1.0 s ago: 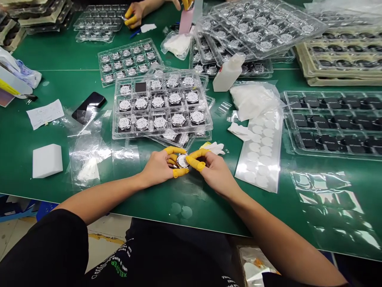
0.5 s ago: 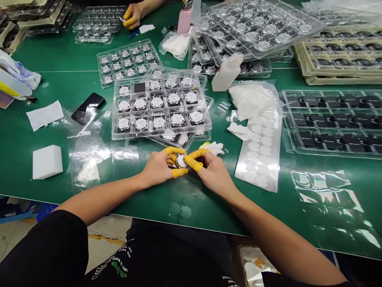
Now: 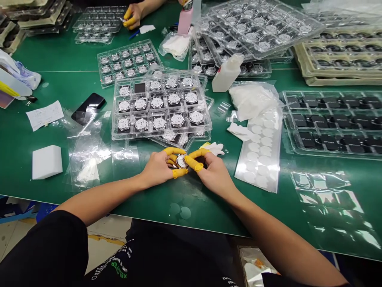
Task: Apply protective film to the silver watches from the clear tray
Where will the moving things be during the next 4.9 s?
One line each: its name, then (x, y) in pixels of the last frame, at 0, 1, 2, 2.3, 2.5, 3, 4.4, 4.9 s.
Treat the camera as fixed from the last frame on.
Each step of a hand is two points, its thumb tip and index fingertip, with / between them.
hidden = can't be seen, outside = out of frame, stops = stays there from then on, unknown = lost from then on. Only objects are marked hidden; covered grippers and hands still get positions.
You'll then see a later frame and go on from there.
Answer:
silver watch: (182, 161) (184, 162) (139, 85) stops
silver watch: (125, 90) (125, 90) (125, 90) (125, 90) (119, 88) (184, 162) stops
clear sheet of round protective films: (183, 197) (185, 196) (182, 193) (179, 189) (179, 190) (180, 193) (178, 198) (183, 193)
small white wiping cloth: (216, 149) (216, 149) hidden hidden hidden hidden hidden (206, 150)
left hand: (188, 173)/(185, 154) (186, 173)/(185, 154) (191, 177)/(193, 164) (188, 175)/(190, 167) (187, 174)/(189, 165) (192, 177)/(188, 154) (187, 175)/(187, 156) (189, 174)/(186, 153)
right hand: (184, 156)/(188, 157) (184, 157)/(191, 169) (133, 78)/(139, 79) (118, 95)/(126, 91) (113, 88)/(117, 83) (184, 168)/(194, 149) (187, 162)/(185, 162) (204, 148)/(204, 144)

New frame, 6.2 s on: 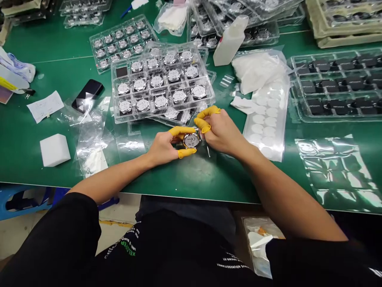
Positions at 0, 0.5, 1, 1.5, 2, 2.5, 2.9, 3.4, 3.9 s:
silver watch: (191, 140) (185, 137) (184, 135) (184, 134) (184, 134) (184, 133) (183, 134) (181, 134) (179, 132)
right hand: (197, 124)/(200, 131) (208, 110)/(208, 115) (196, 132)/(196, 138) (192, 132)/(195, 137) (192, 133)/(194, 138) (199, 124)/(197, 130) (194, 124)/(195, 139) (186, 133)/(194, 144) (184, 140)/(188, 142)

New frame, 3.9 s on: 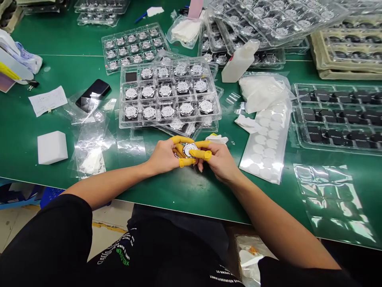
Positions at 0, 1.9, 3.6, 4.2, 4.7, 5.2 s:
silver watch: (147, 73) (147, 73) (147, 73) (147, 73) (145, 73) (144, 65)
silver watch: (190, 151) (191, 149) (123, 65) (123, 65) (128, 76) (127, 71)
clear plastic watch tray: (167, 92) (167, 92) (167, 92) (167, 92) (166, 94) (167, 84)
clear sheet of round protective films: (189, 183) (192, 179) (194, 178) (195, 176) (195, 175) (191, 173)
left hand: (195, 163)/(193, 143) (194, 162)/(192, 143) (194, 163)/(201, 156) unknown

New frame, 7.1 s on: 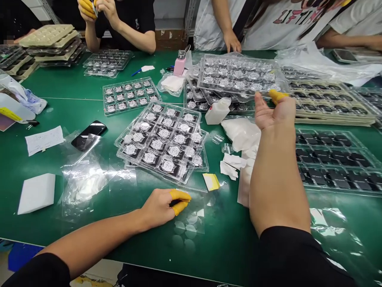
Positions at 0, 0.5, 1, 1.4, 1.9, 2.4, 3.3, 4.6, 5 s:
silver watch: (168, 166) (168, 166) (168, 166) (168, 166) (172, 166) (193, 188) (184, 197) (182, 194) (182, 194)
clear sheet of round protective films: (188, 221) (180, 225) (184, 215) (183, 219) (183, 220) (182, 222) (181, 232) stops
small white wiping cloth: (229, 170) (229, 170) (229, 170) (229, 170) (229, 170) (229, 170) (229, 170) (184, 195) (185, 197)
left hand: (185, 204)/(191, 201) (185, 202)/(189, 199) (194, 226)/(199, 211) (192, 212)/(194, 207) (191, 210)/(194, 205) (188, 202)/(183, 183) (191, 211)/(186, 189) (189, 208)/(186, 185) (188, 208)/(185, 185)
right hand: (274, 95)/(275, 91) (200, 197)/(202, 176) (197, 193)/(202, 176) (181, 173)/(180, 165) (170, 171)/(174, 163) (193, 187)/(196, 176) (189, 192)/(192, 183) (190, 199)/(186, 198) (189, 196)/(186, 194)

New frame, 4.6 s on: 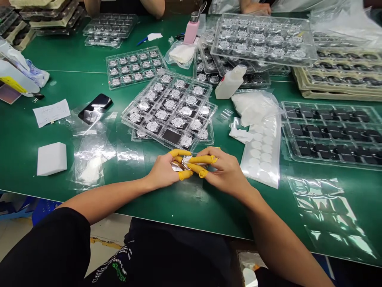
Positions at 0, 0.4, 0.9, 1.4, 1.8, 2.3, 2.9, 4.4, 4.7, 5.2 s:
small white wiping cloth: (189, 161) (189, 163) (188, 165) (189, 165) (190, 165) (190, 165) (188, 164) (227, 155) stops

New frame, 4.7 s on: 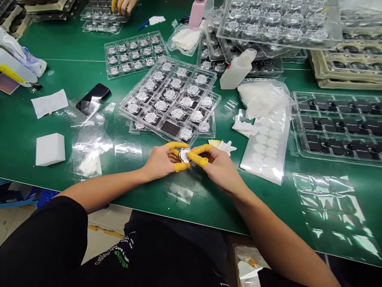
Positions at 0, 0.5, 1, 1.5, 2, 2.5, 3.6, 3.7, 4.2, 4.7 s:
silver watch: (185, 155) (185, 156) (185, 156) (185, 155) (185, 155) (185, 155) (186, 157) (188, 155) (171, 129) (170, 129)
left hand: (190, 168)/(188, 147) (190, 168)/(189, 148) (190, 168)/(188, 148) (189, 168)/(188, 148) (189, 168)/(188, 148) (190, 167)/(188, 148) (190, 169)/(189, 149) (191, 170)/(189, 148) (189, 170)/(193, 159) (189, 169)/(193, 159)
right hand: (187, 157)/(190, 155) (186, 157)/(189, 155) (185, 156)/(189, 155) (186, 156)/(189, 155) (185, 155)/(189, 154) (210, 135)/(205, 139) (190, 152)/(190, 149) (190, 154)/(194, 144) (171, 126)/(167, 124) (173, 117)/(171, 113)

